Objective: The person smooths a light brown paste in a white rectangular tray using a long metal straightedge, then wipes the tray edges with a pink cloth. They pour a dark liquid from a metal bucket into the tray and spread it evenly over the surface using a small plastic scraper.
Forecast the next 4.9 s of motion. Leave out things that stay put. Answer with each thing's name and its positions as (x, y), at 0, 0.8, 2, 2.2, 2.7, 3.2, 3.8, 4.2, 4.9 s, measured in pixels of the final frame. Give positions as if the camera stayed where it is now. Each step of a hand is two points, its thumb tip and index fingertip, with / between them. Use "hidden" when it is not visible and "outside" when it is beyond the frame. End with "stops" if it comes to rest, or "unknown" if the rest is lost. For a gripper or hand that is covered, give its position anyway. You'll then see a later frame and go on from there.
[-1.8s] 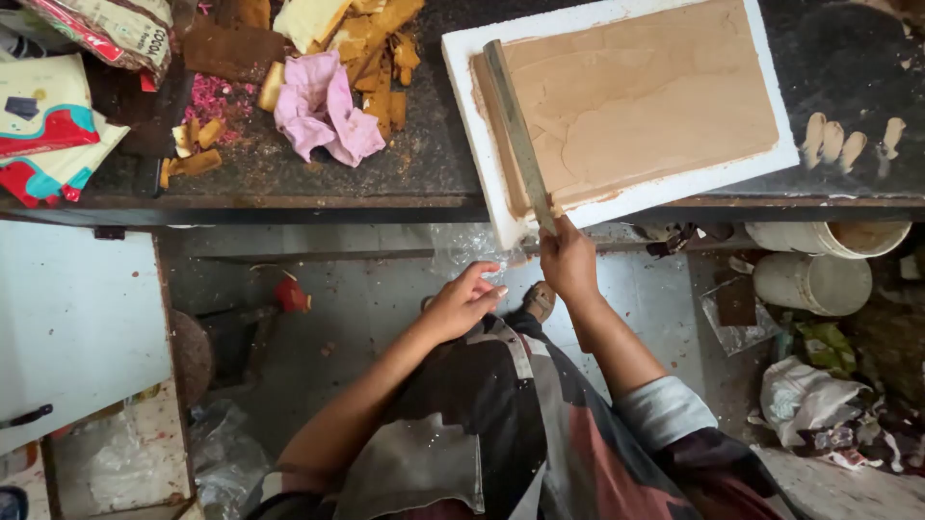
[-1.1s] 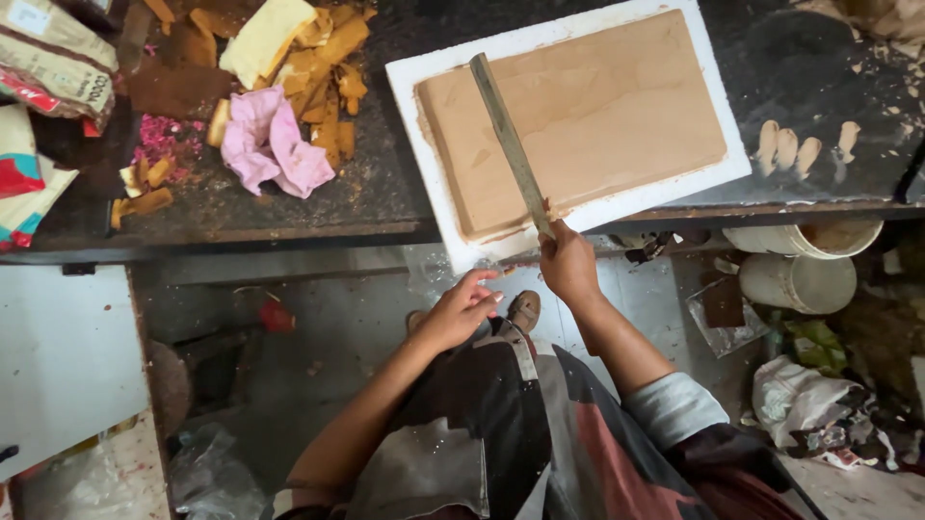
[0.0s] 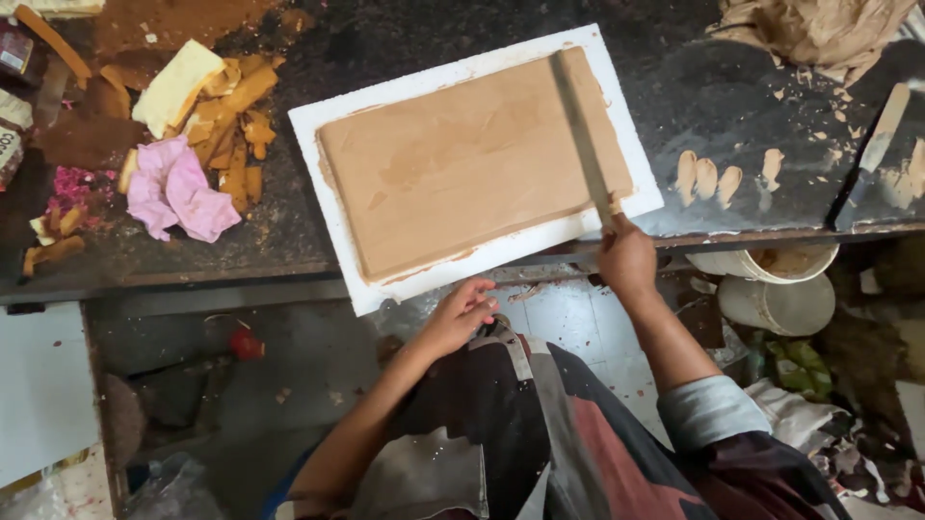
long metal knife with wooden handle: (598, 191) (777, 148) (618, 110) (541, 143) (400, 258) (373, 266) (398, 256) (429, 243) (530, 221)
left hand: (491, 304)/(493, 289) (620, 268)/(613, 255) (597, 299)/(569, 238) (505, 347)/(486, 292) (378, 358)/(381, 332) (358, 361)/(365, 337) (369, 345)/(378, 323) (400, 331)/(409, 310) (473, 303)/(481, 289)
right hand: (609, 234)/(610, 225) (717, 194)/(730, 197) (587, 152)/(596, 116) (543, 215)/(554, 174) (409, 303)/(411, 280) (383, 304)/(387, 290) (411, 296)/(408, 274) (440, 278)/(439, 261) (536, 253)/(538, 239)

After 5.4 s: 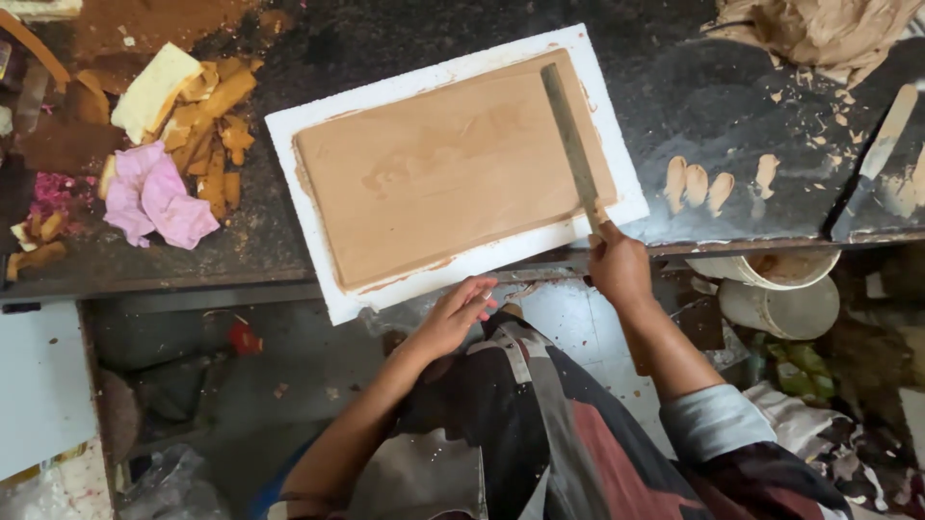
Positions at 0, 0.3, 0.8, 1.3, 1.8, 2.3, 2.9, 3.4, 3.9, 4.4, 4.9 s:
long metal knife with wooden handle: (593, 207) (688, 169) (806, 116) (776, 272) (765, 101) (700, 167) (644, 193) (638, 196) (639, 195) (596, 209) (718, 312)
left hand: (486, 294)/(492, 284) (501, 286)/(509, 277) (672, 256)/(660, 265) (731, 288)/(702, 276) (681, 260)/(660, 262) (663, 302)/(633, 250) (602, 311)/(584, 260) (600, 312)/(583, 262) (598, 310)/(581, 261) (597, 319)/(585, 284) (673, 326)/(651, 317)
right hand: (598, 242)/(599, 226) (686, 215)/(691, 208) (760, 170)/(763, 171) outside (754, 181)/(757, 144) (689, 213)/(687, 218) (645, 226)/(645, 222) (637, 235)/(641, 226) (641, 244)/(642, 233) (612, 256)/(609, 232) (866, 177)/(875, 165)

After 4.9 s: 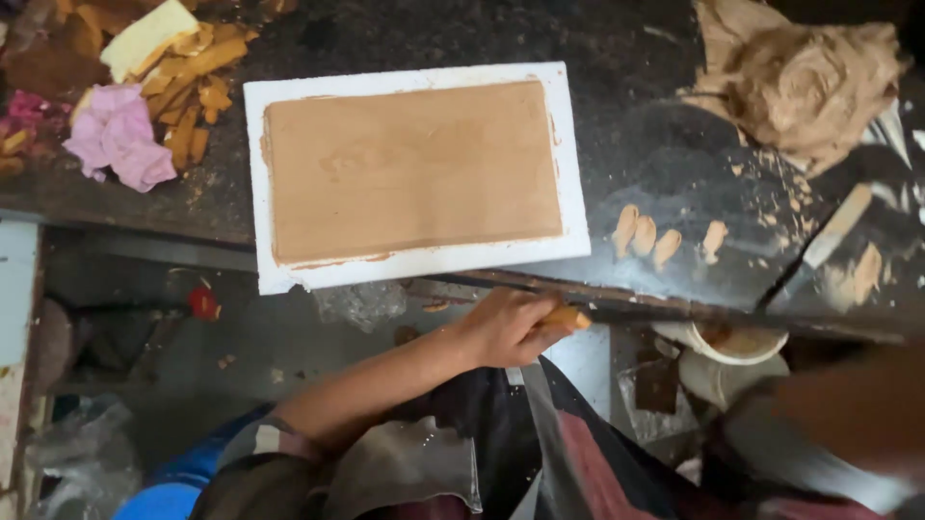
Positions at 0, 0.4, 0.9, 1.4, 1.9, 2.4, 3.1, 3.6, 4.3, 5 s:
long metal knife with wooden handle: (600, 318) (680, 148) (632, 130) (476, 121) (132, 93) (234, 48) stops
white rectangular tray with light brown slab: (415, 173) (415, 173) (415, 173) (415, 173) (415, 173) (415, 173) (415, 173) (415, 173) (415, 173) (463, 157)
pink cloth: (118, 137) (118, 137) (118, 137) (118, 137) (118, 137) (65, 145) (49, 167) (102, 159) (86, 92) (86, 92)
left hand: (568, 332)/(553, 322) (522, 288)/(526, 282) (530, 273)/(522, 288) (408, 285)/(423, 297) (97, 226)/(126, 247) outside outside/(25, 128) (96, 125)/(105, 118) (287, 257)/(315, 270) (289, 224)/(309, 205)
right hand: (780, 233)/(788, 223) (728, 207)/(729, 197) (712, 223)/(732, 179) (686, 210)/(715, 167) (353, 190)/(358, 133) (138, 212)/(120, 163) outside outside/(46, 134) (495, 303)/(471, 289) (525, 157)/(490, 133)

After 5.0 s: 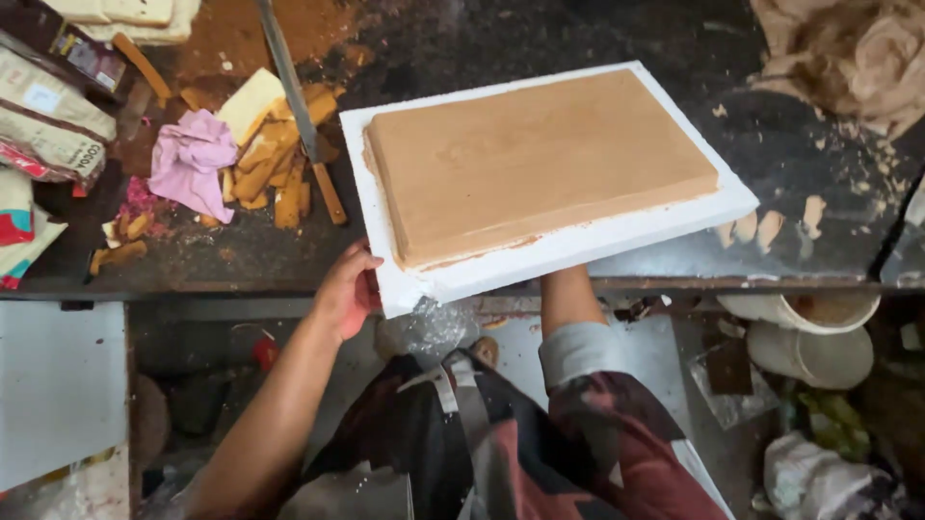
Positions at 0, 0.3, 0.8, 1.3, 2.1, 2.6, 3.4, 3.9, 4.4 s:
white rectangular tray with light brown slab: (538, 170) (563, 141) (572, 172) (541, 181) (525, 188) (509, 172) (514, 187) (530, 192) (530, 192)
pink cloth: (192, 163) (192, 163) (192, 163) (192, 163) (192, 163) (192, 163) (192, 163) (192, 163) (122, 175)
left hand: (373, 263)/(386, 243) (369, 272)/(376, 238) (365, 262)/(384, 229) (360, 245)/(381, 225) (351, 243)/(368, 240) (281, 259)/(285, 256) (349, 274)/(358, 272) (345, 246)/(328, 239) (231, 188)/(176, 154)
right hand: (585, 167)/(546, 149) (605, 157)/(566, 133) (639, 160)/(602, 129) (643, 208)/(611, 178) (665, 276)/(628, 261) (704, 303)/(697, 306) (654, 285)/(644, 282) (651, 282)/(676, 278) (508, 258)/(543, 245)

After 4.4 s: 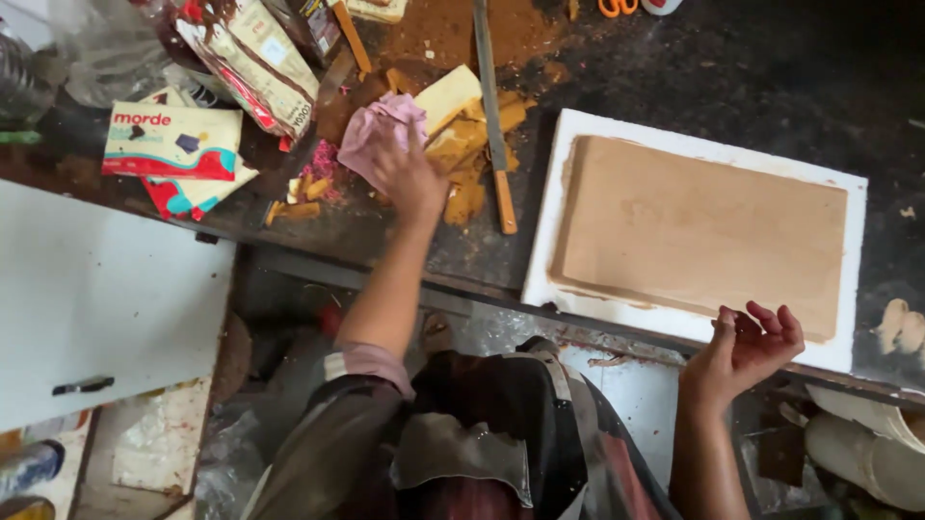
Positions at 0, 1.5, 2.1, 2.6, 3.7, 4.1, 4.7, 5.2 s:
pink cloth: (379, 134) (808, 467) (812, 457) (835, 400) (780, 336) (714, 320) (638, 314) (705, 388)
left hand: (439, 162)/(409, 120) (757, 426)/(758, 414) (724, 428)/(717, 416) (606, 363)/(608, 356) (569, 347)/(573, 343) (553, 342)/(558, 339) (532, 338)/(537, 337) (541, 341)/(546, 342)
right hand: (728, 314)/(776, 313) (783, 429)/(790, 419) (835, 449)/(839, 429) (864, 368)/(875, 369) (766, 355)/(771, 333) (703, 337)/(704, 318) (635, 338)/(631, 317) (762, 391)/(764, 373)

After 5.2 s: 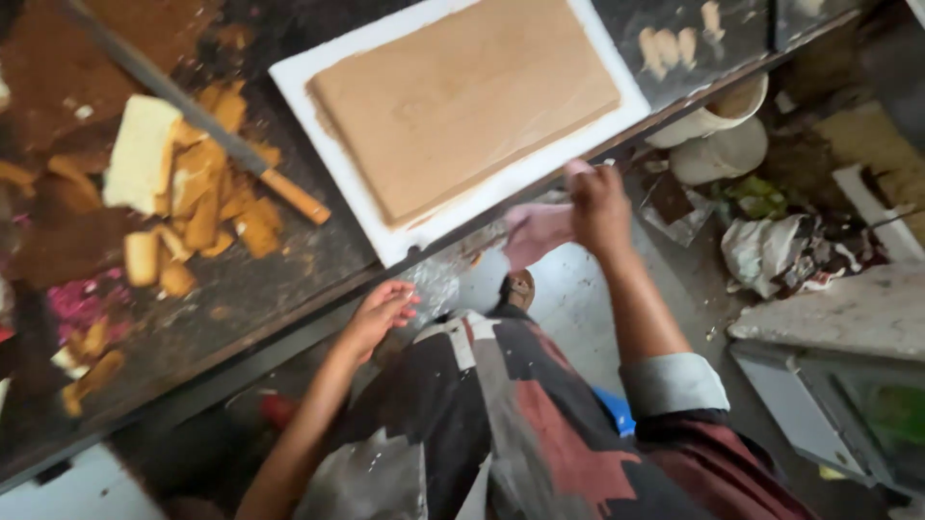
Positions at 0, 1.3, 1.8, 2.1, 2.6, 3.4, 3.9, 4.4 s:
white rectangular tray with light brown slab: (462, 101) (469, 64) (454, 75) (455, 75) (453, 79) (398, 102) (397, 112) (415, 104)
pink cloth: (538, 230) (689, 101) (695, 87) (706, 78) (655, 140) (758, 11) (538, 33) outside
left hand: (405, 294)/(413, 290) (432, 148)/(394, 130) (444, 147)/(398, 130) (443, 147)/(396, 133) (440, 153)/(405, 136) (377, 263)/(359, 254) (385, 274)/(392, 264) (425, 258)/(430, 243)
right hand: (582, 193)/(573, 179) (646, 37)/(659, 24) (641, 42)/(631, 27) (637, 51)/(624, 38) (623, 161)/(599, 156) (668, 12)/outside outside (512, 13)/(485, 5)

